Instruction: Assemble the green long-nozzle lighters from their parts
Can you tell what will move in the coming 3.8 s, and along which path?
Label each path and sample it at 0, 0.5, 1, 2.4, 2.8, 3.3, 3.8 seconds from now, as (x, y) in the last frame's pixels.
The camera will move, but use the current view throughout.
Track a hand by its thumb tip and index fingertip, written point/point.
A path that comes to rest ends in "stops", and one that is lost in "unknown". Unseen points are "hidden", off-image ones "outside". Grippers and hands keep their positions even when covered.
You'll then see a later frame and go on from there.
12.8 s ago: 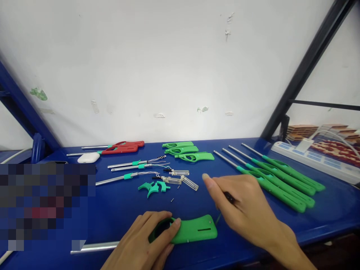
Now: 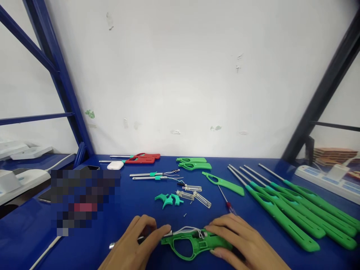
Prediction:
metal nozzle tube with teal collar and wires: hidden (151, 240) hidden (160, 230) stops
right hand: (211, 249)/(204, 234) (211, 248)/(204, 232) (207, 248)/(201, 224) (210, 227)/(204, 222) (205, 231)/(204, 227) (201, 232)/(207, 234) (203, 234)/(204, 235)

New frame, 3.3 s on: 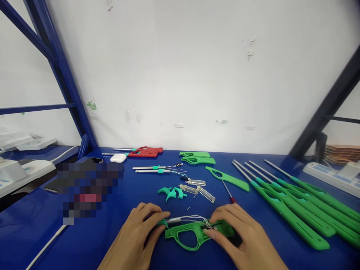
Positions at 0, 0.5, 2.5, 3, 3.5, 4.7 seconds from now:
green lighter shell base half: (201, 233) (200, 233) (202, 244) (202, 244) (204, 242) (207, 239)
metal nozzle tube with teal collar and wires: (163, 223) (162, 224) (150, 240) (149, 236) (153, 232) (154, 230)
teal plastic trigger: (171, 194) (171, 194) (171, 194) (171, 194) (171, 194) (194, 234)
right hand: (205, 226)/(211, 228) (206, 228)/(208, 229) (205, 245)/(209, 246) (205, 248)/(206, 247) (210, 247)/(208, 245) (212, 239)/(209, 241)

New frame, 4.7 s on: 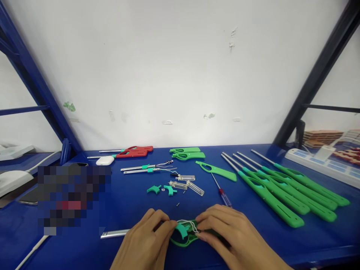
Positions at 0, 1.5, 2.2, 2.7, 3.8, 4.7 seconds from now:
left hand: (165, 225)/(177, 230) (163, 225)/(182, 226) (163, 224)/(184, 224) (164, 226)/(180, 230) (166, 230)/(185, 226) (177, 234)/(186, 230)
right hand: (199, 232)/(197, 234) (198, 233)/(196, 234) (198, 232)/(195, 234) (198, 227)/(188, 229) (202, 235)/(199, 237) (202, 232)/(201, 242)

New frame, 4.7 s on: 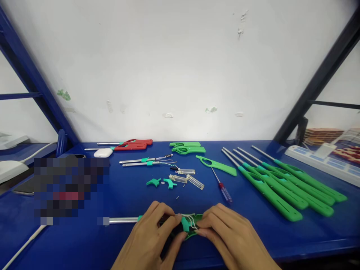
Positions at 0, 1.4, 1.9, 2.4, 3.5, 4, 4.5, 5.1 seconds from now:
left hand: (176, 227)/(186, 223) (174, 228)/(183, 231) (174, 228)/(184, 226) (164, 224)/(179, 218) (167, 220)/(180, 215) (164, 219)/(178, 211) (155, 219)/(167, 224) (159, 190)/(170, 193)
right hand: (202, 225)/(200, 234) (200, 230)/(197, 237) (199, 231)/(194, 236) (198, 235)/(197, 238) (200, 228)/(198, 233) (198, 229)/(198, 229) (201, 224)/(198, 229) (197, 185)/(195, 182)

